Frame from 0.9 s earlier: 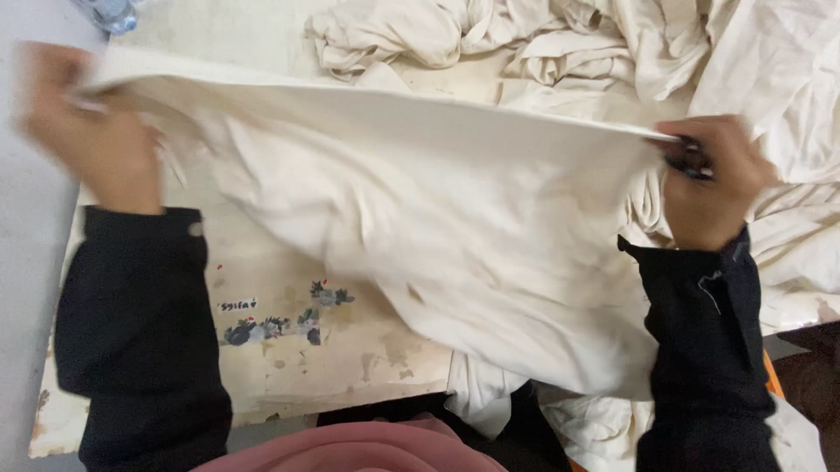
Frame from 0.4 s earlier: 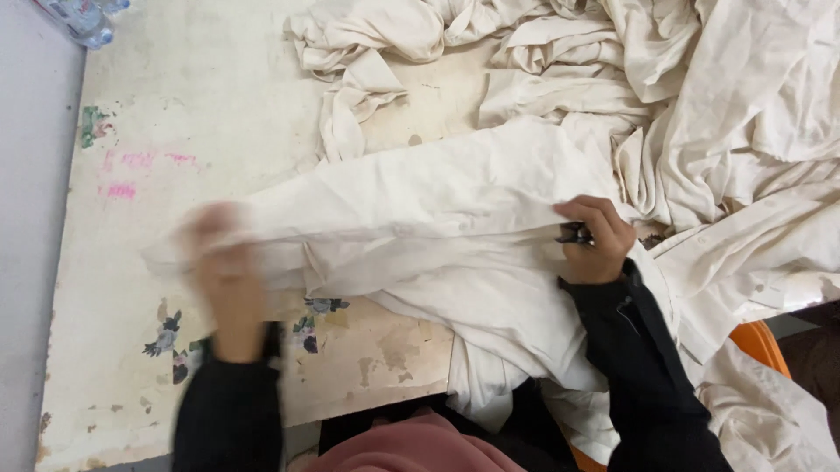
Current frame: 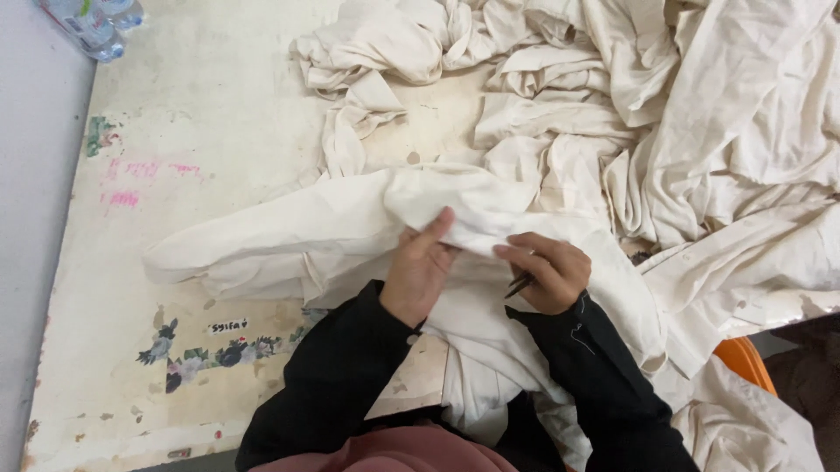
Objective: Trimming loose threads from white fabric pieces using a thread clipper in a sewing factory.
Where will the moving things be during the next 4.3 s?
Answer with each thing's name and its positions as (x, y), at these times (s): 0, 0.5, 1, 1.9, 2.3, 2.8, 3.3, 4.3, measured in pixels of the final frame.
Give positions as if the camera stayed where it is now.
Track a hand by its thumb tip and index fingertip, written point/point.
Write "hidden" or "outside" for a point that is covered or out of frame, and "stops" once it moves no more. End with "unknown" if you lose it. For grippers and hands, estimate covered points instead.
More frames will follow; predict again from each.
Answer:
white button-up shirt: (453, 249) (454, 257) (453, 234) (439, 243) (443, 248) (432, 231) (425, 252) (420, 240)
black thread clipper: (521, 282) (553, 237) (636, 156) (502, 184) (535, 188) (567, 158) (452, 212) (506, 197)
left hand: (452, 215)/(461, 196) (444, 216)/(421, 166) (366, 181)/(357, 163) (461, 196)/(410, 140) (432, 203)/(385, 157) (356, 183)/(340, 156) (392, 211)/(378, 169) (341, 189)/(360, 156)
right hand: (508, 246)/(498, 250) (556, 203)/(522, 191) (594, 125)/(607, 100) (446, 187)/(451, 158) (477, 189)/(489, 180) (514, 149)/(518, 163) (437, 214)/(449, 186) (495, 166)/(482, 162)

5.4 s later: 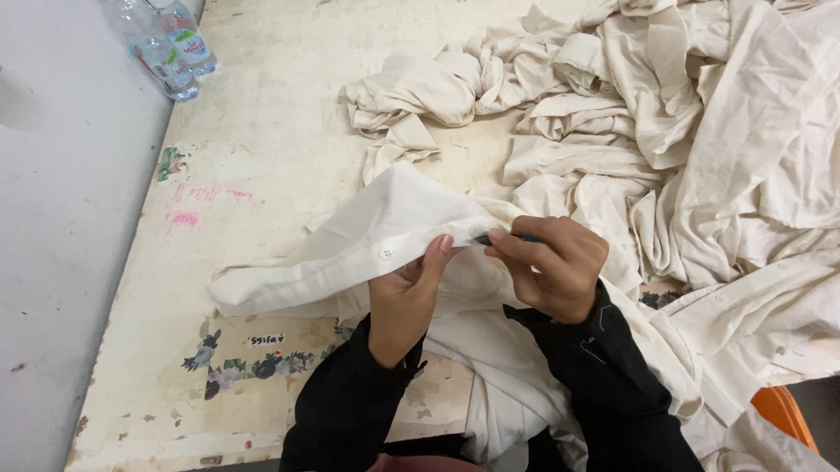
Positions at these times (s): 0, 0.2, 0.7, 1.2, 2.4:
black thread clipper: (501, 240) (517, 253) (499, 267) (494, 238) (471, 252)
left hand: (445, 247)/(428, 210) (422, 257)/(420, 226) (450, 254)/(448, 233) (443, 246)/(458, 237) (420, 226)/(436, 211)
right hand: (491, 239)/(487, 236) (491, 230)/(494, 219) (471, 237)/(472, 236) (482, 241)/(486, 219) (463, 263)/(469, 242)

